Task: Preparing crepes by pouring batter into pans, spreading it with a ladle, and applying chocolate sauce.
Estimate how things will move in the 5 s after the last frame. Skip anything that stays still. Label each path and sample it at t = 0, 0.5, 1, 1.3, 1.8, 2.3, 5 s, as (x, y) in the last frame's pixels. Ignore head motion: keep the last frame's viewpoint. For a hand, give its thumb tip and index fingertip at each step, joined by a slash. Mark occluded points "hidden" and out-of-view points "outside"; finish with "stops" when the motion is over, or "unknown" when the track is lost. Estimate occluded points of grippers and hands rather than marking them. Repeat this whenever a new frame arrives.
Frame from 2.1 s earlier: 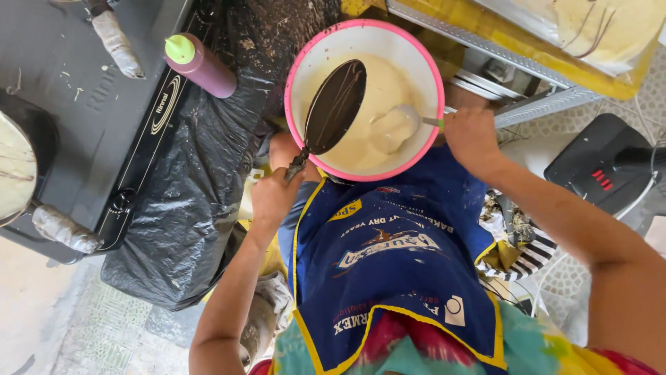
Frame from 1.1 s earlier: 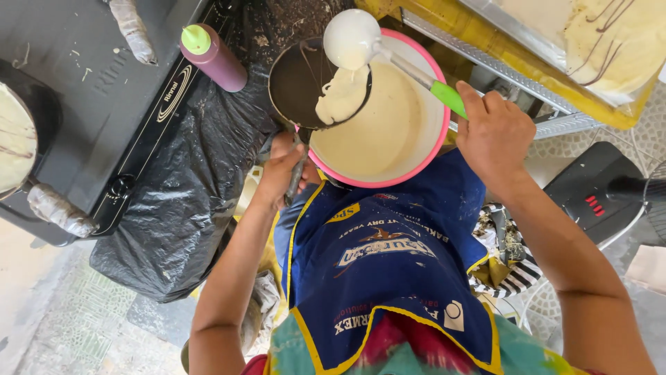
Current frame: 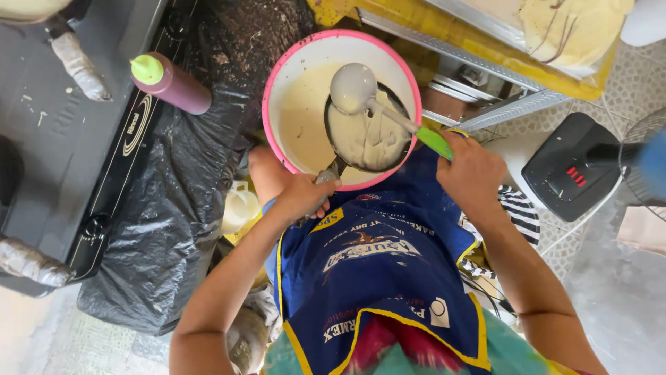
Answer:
black crepe pan with wrapped handle: (368, 127) (377, 114) (372, 111) (341, 117) (351, 125) (328, 106) hidden
ladle with green handle: (398, 119) (426, 97) (430, 83) (416, 130) (387, 164) (395, 172) (395, 172)
crepe with chocolate stripes: outside outside outside outside outside outside (573, 18)
left hand: (338, 183)/(330, 194) (344, 193)/(338, 201) (338, 192)/(332, 200) (303, 187)/(284, 190) (302, 184)/(287, 181) (323, 179)/(314, 187) unknown
right hand: (447, 154)/(444, 133) (479, 149)/(476, 125) (465, 136)/(477, 115) (447, 158)/(448, 142) (415, 174)/(410, 166) (330, 188)/(324, 168) (584, 80)/(621, 37)

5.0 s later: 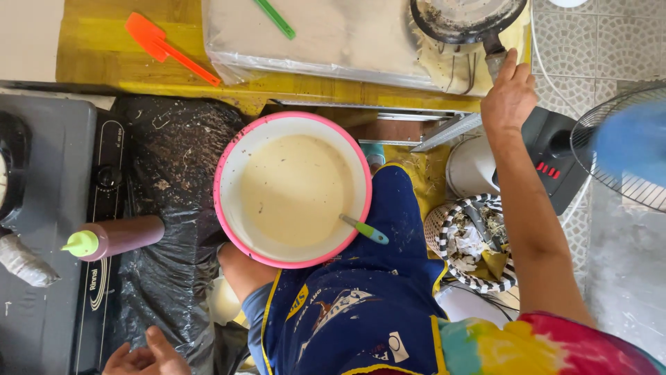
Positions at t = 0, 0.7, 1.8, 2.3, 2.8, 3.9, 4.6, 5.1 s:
black crepe pan with wrapped handle: (468, 10) (128, 184) (123, 214) (127, 205) (257, 159) (457, 228) (431, 176) (154, 238)
green spatula: (271, 15) (271, 15) (271, 15) (271, 15) (328, 70) (493, 242) (475, 226) (377, 180)
crepe with chocolate stripes: (458, 54) (396, 67) (459, 4) (427, 60) stops
right hand: (502, 91)/(516, 48) (263, 231)/(244, 263) outside (322, 35)/(318, 23) (347, 85)/(346, 75) (474, 275)/(478, 269) (470, 247)/(474, 240) (284, 67)/(286, 46)

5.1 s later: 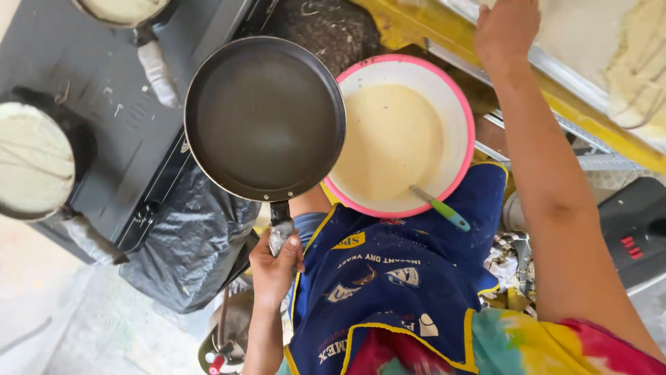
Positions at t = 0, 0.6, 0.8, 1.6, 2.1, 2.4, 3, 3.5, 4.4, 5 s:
black crepe pan with wrapped handle: (265, 119) (129, 208) (206, 183) (391, 152) (232, 153) (99, 211) (354, 149) (364, 127) (354, 102) (414, 158)
ladle with green handle: (437, 205) (437, 205) (437, 205) (437, 205) (437, 205) (439, 194) (443, 168) (449, 161) (427, 147) (449, 159)
chocolate sauce squeeze bottle with green cap: (237, 92) (228, 92) (284, 90) (474, 190) (335, 91) (233, 105) (240, 104) stops
green spatula: (520, 169) outside stops
left hand: (294, 237)/(295, 235) (216, 284)/(228, 282) (251, 261)/(262, 270) (363, 227)/(364, 233) (266, 265)/(270, 263) (214, 311)/(226, 296) (330, 226)/(323, 236) (331, 187)/(318, 192) (356, 190)/(363, 195) (378, 204)/(369, 215)
right hand: (484, 13)/outside (216, 109)/(232, 63) (267, 89)/(286, 52) (432, 196)/(460, 150) (322, 101)/(337, 52) (227, 128)/(233, 82) (480, 177)/(480, 178) (518, 192)/(509, 165) (498, 199)/(486, 176) (489, 206)/(496, 184)

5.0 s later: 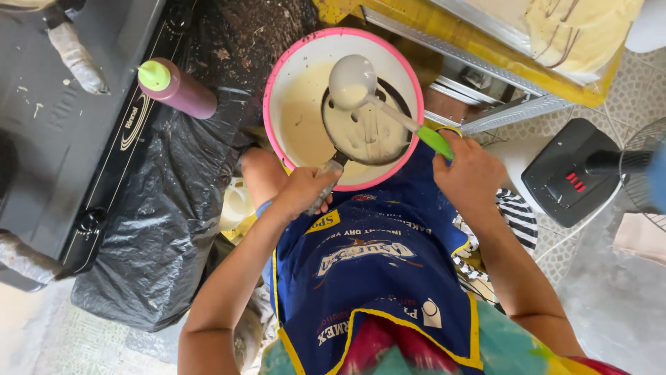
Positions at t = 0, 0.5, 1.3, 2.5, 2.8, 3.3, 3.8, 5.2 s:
black crepe pan with wrapped handle: (366, 122) (379, 112) (382, 100) (349, 103) (358, 99) (331, 93) (292, 35) hidden
black crepe pan with wrapped handle: (26, 4) (26, 4) (26, 4) hidden hidden hidden outside outside
ladle with green handle: (399, 117) (439, 106) (402, 125) (390, 149) (393, 161) hidden hidden (413, 168)
left hand: (340, 172)/(333, 186) (353, 190)/(352, 199) (354, 188)/(353, 197) (299, 180)/(281, 178) (302, 178)/(285, 167) (317, 169)/(317, 178) (274, 157)/(282, 155) unknown
right hand: (442, 155)/(445, 133) (485, 153)/(488, 127) (460, 166)/(459, 142) (412, 168)/(417, 157) (408, 169)/(419, 168) (246, 165)/(234, 152) outside/(7, 19) (577, 92)/(616, 57)

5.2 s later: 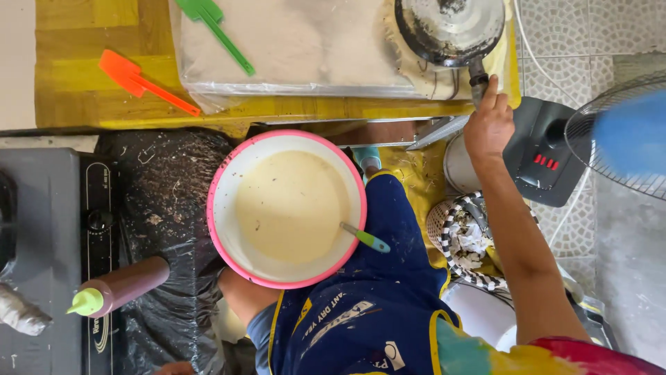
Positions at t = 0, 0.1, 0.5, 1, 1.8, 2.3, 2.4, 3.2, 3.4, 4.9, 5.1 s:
black crepe pan with wrapped handle: (450, 23) (452, 21) (275, 82) outside (283, 250) (252, 256) (230, 261) (92, 293) (161, 206) (487, 236) (410, 208)
chocolate sauce squeeze bottle with green cap: (122, 285) (122, 285) (122, 285) (122, 285) (327, 243) (339, 253) (305, 229) (146, 264) (119, 270) stops
green spatula: (214, 27) (214, 27) (214, 27) (214, 27) hidden hidden hidden hidden (255, 62) (566, 267) (502, 235)
right hand: (483, 110)/(498, 75) (488, 106)/(502, 71) (366, 172)/(344, 193) (150, 318)/(134, 272) (305, 279)/(307, 232) (300, 274)/(308, 228) (269, 250)/(282, 208) unknown

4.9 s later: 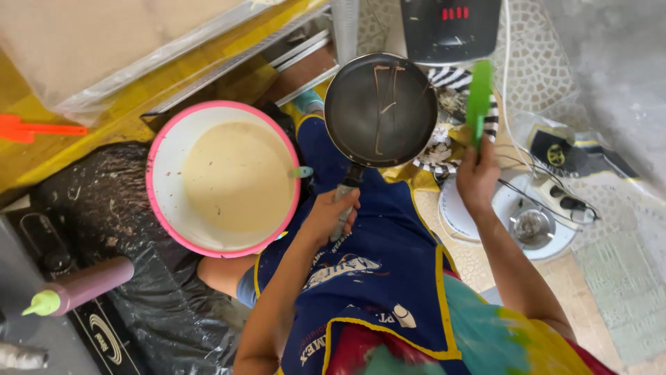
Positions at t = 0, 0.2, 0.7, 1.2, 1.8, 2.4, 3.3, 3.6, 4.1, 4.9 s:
black crepe pan with wrapped handle: (381, 110) (293, 118) (150, 267) (183, 243) (172, 224) (143, 240) (206, 205) (219, 203) (203, 196) (206, 190)
ladle with green handle: (302, 172) (302, 172) (302, 172) (284, 173) (237, 175) (128, 198) (199, 187) (225, 175) (202, 172) (185, 185)
green spatula: (479, 104) (408, 106) hidden hidden hidden (71, 134) hidden hidden hidden hidden
left hand: (357, 193)/(357, 207) (302, 226)/(312, 236) (241, 310)/(247, 313) (241, 291)/(249, 303) (217, 275)/(216, 295) (195, 279)/(220, 276) (219, 244)/(238, 252) (245, 256)/(253, 262) (255, 263)/(261, 276) (260, 261)/(270, 263)
right hand: (468, 150)/(475, 133) (414, 124)/(418, 101) (139, 56)/(123, 56) (304, 156)/(306, 155) (283, 139)/(265, 127) (216, 163)/(174, 166) (268, 168)/(244, 160) (292, 163)/(274, 148) (284, 155)/(254, 148) (267, 164)/(235, 162)

